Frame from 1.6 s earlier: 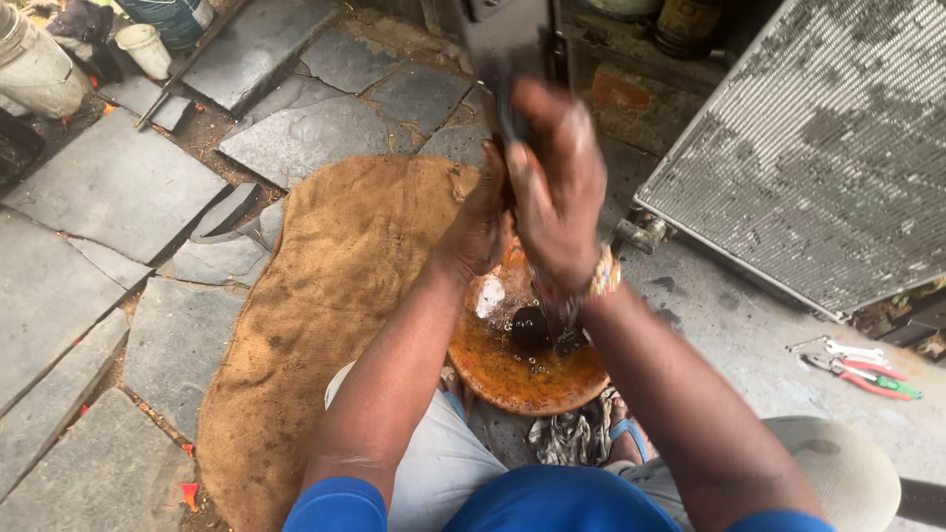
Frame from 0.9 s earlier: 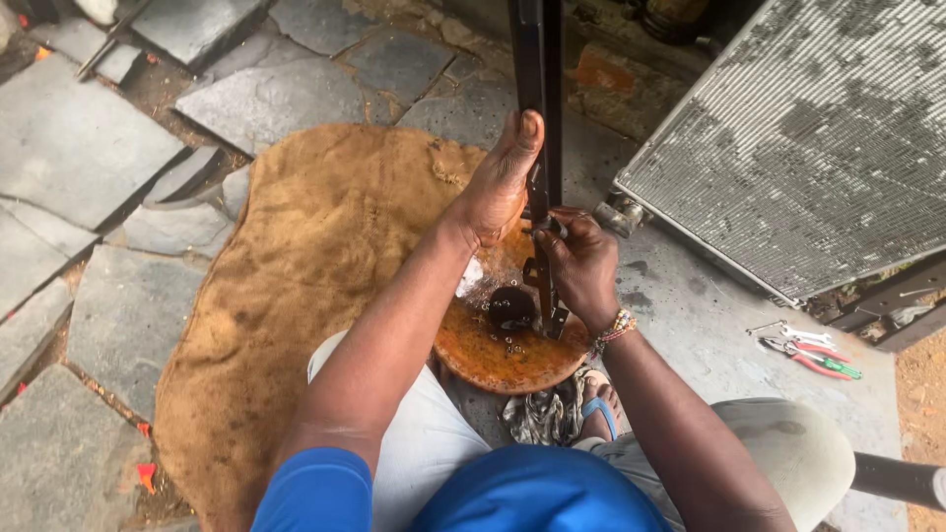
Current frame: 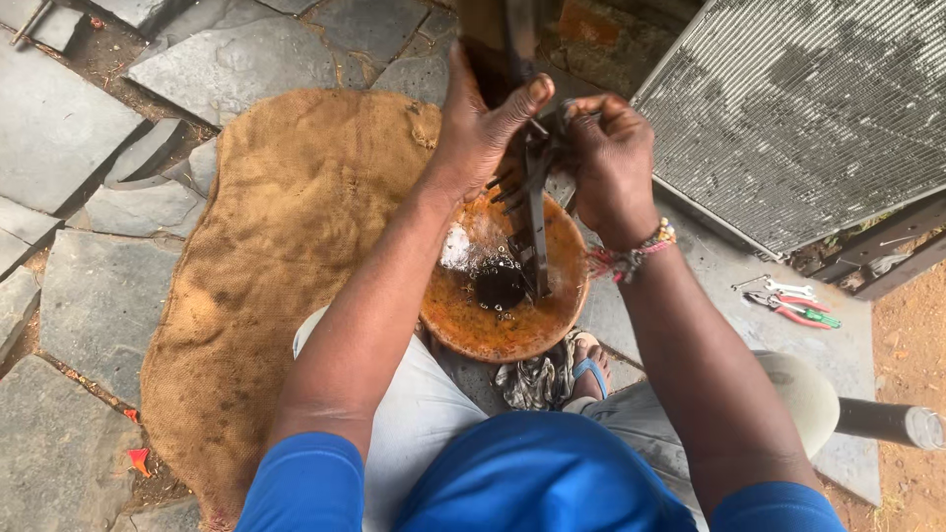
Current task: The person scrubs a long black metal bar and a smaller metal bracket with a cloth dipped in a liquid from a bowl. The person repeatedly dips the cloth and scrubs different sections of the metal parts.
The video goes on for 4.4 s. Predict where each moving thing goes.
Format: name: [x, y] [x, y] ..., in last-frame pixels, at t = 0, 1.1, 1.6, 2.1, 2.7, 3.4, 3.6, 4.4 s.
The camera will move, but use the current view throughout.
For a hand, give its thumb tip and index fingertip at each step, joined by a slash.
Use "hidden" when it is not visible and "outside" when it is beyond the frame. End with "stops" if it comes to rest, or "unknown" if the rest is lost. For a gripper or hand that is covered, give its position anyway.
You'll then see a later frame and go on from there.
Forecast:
long black metal bar: [514, 81] hidden [452, 106] [403, 75] [419, 78] [400, 85] stops
small dark wet cloth: [562, 127] [532, 259] [524, 230] [535, 238] [532, 227] [534, 251] [524, 240] [533, 251]
right hand: [564, 112]/[563, 115] [537, 246]/[533, 256] [534, 238]/[531, 224] [537, 230]/[535, 218] [534, 230]/[535, 220] [526, 246]/[526, 248] [523, 243]/[526, 236] [532, 250]/[530, 241]

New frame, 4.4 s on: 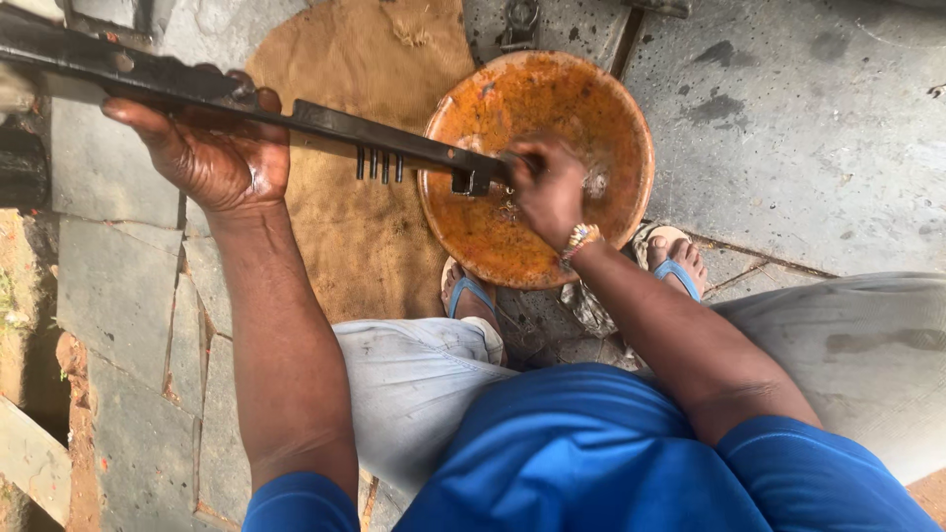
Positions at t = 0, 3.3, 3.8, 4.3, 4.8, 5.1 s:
long black metal bar: [219, 93] hidden hidden hidden [229, 176] [162, 131]
small dark wet cloth: [520, 164] [518, 69] [601, 82] [582, 152] [553, 179] [553, 179]
right hand: [518, 162]/[512, 152] [400, 169]/[418, 177] [504, 144]/[511, 140] [520, 187]/[524, 184] [430, 202]/[440, 115] [338, 182]/[344, 66]

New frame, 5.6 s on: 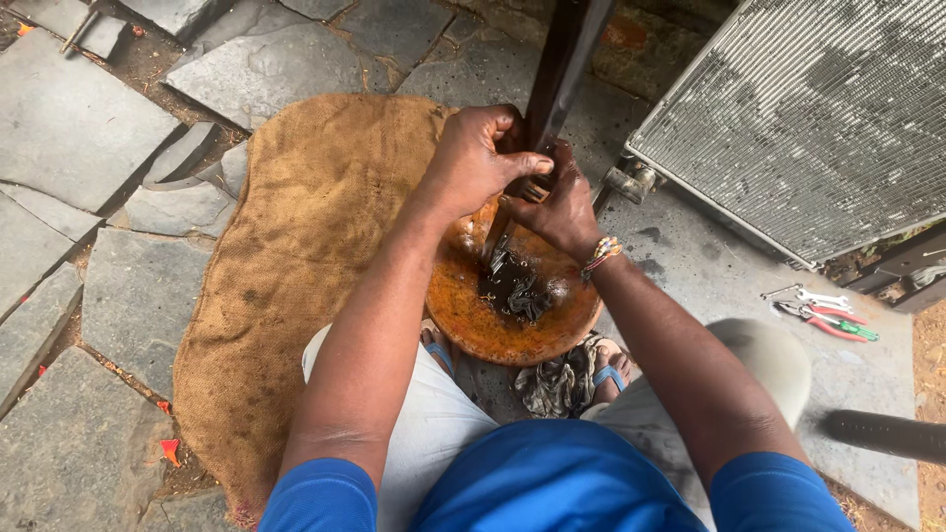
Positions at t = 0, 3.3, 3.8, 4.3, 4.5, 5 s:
long black metal bar: [550, 100] hidden [782, 177] [939, 112] outside outside

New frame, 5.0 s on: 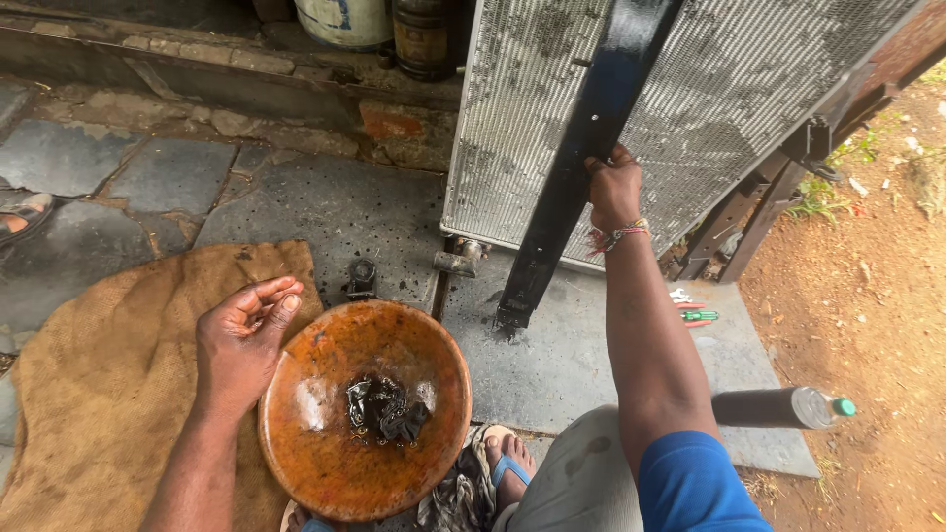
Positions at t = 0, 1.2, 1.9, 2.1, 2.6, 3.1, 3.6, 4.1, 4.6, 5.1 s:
long black metal bar: [594, 126] [497, 238] [462, 242] stops
small dark wet cloth: [399, 418] [399, 418] [399, 418] [399, 418] [399, 418] [399, 418] [390, 384] [380, 348] [285, 328] [320, 325]
small black metal bracket with round hole: [361, 279] [361, 279] [340, 269] [333, 261] [214, 264] [156, 353] [198, 293] [176, 306] [219, 388] [259, 368]
left hand: [293, 303]/[291, 283] [264, 301]/[261, 288] [220, 306]/[251, 301] [235, 310]/[265, 307] [325, 309]/[244, 262] [212, 332]/[263, 321] [188, 316]/[241, 300] [202, 310]/[254, 293] [243, 343]/[284, 315] [279, 331]/[316, 311]
right hand: [586, 159]/[589, 139] [485, 187]/[484, 182] [369, 286]/[385, 291] [361, 267]/[373, 270] [313, 236]/[314, 255] [407, 370]/[409, 355] [379, 373]/[385, 360] [383, 358]/[384, 352] [366, 298]/[351, 285] [367, 317]/[350, 309]

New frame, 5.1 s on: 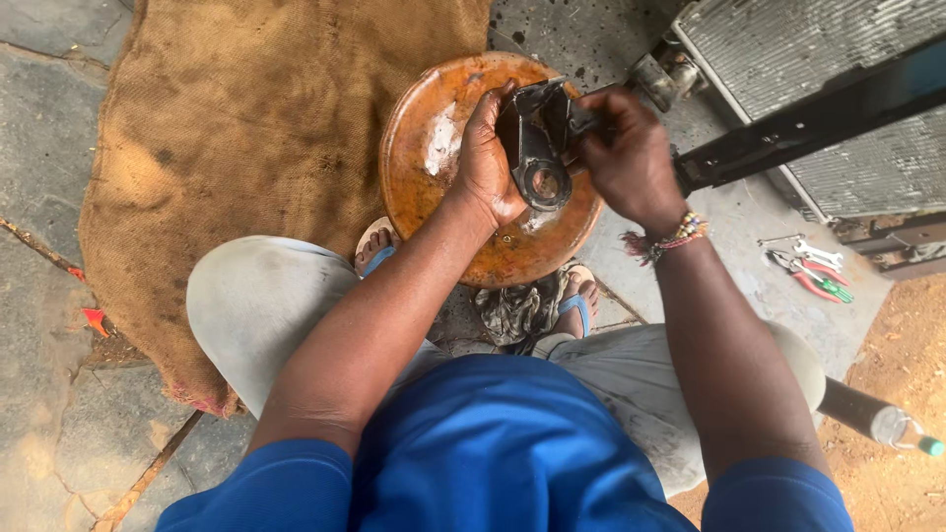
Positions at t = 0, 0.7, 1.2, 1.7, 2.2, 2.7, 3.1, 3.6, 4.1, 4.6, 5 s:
small dark wet cloth: [588, 123] [536, 123] [529, 145] [516, 170] [523, 162] [537, 157] [550, 148] [552, 143] [567, 166] [534, 150] [540, 158]
small black metal bracket with round hole: [538, 140] [473, 101] [495, 143] [299, 203] [452, 152] [513, 125] [544, 138] [545, 138] [529, 142] [549, 136] [543, 135]
left hand: [497, 83]/[547, 89] [501, 103]/[549, 111] [484, 94]/[536, 108] [474, 68]/[541, 86] [469, 72]/[537, 86] [475, 72]/[551, 88] [484, 76]/[558, 93] [477, 67]/[557, 86] [457, 71]/[542, 81] [473, 84]/[550, 95] [475, 81]/[553, 95]
right hand: [586, 135]/[578, 113] [542, 151]/[532, 135] [538, 156]/[525, 146] [520, 167]/[522, 151] [523, 177]/[523, 160] [535, 154]/[524, 142] [550, 165]/[543, 142] [557, 143]/[553, 131] [563, 163]/[564, 159] [529, 165]/[517, 152] [549, 165]/[530, 151]

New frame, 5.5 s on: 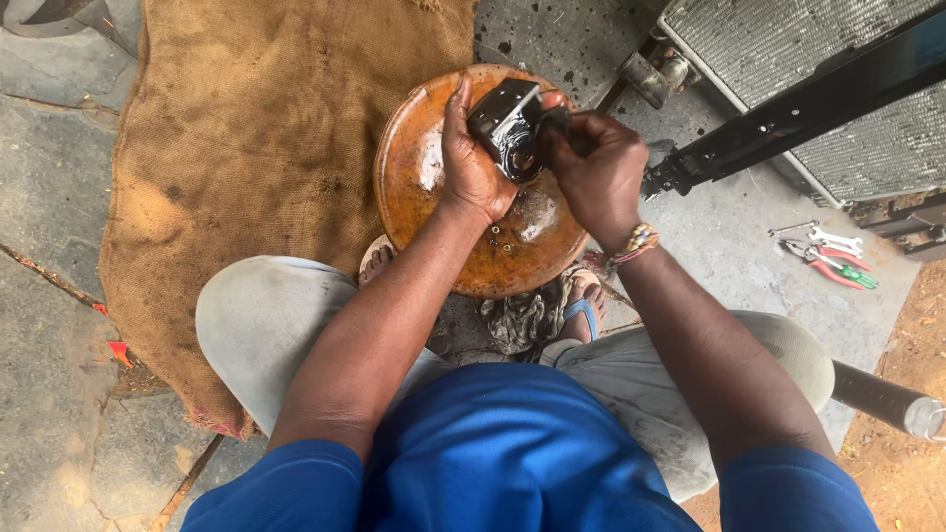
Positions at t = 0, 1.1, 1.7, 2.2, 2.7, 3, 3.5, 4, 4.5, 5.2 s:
small dark wet cloth: [556, 130] [560, 147] [550, 144] [540, 146] [537, 169] [566, 148] [526, 137] [544, 122] [569, 113] [570, 130]
small black metal bracket with round hole: [510, 127] [526, 131] [496, 117] [521, 109] [484, 89] [494, 101] [522, 141] [526, 161] [527, 141] [522, 144]
left hand: [456, 86]/[533, 89] [471, 101]/[511, 92] [433, 81]/[508, 77] [457, 86]/[530, 92] [429, 62]/[494, 68] [464, 69]/[494, 76] [516, 113]/[538, 124] [507, 119]/[518, 123] [500, 109]/[522, 108] [483, 92]/[540, 112]
right hand: [549, 139]/[550, 132] [552, 141]/[551, 139] [547, 148]/[543, 146] [532, 154]/[521, 146] [530, 175]/[526, 171] [558, 139]/[555, 135] [535, 119]/[533, 114] [541, 132]/[534, 122] [572, 121]/[573, 113] [571, 119]/[578, 117]

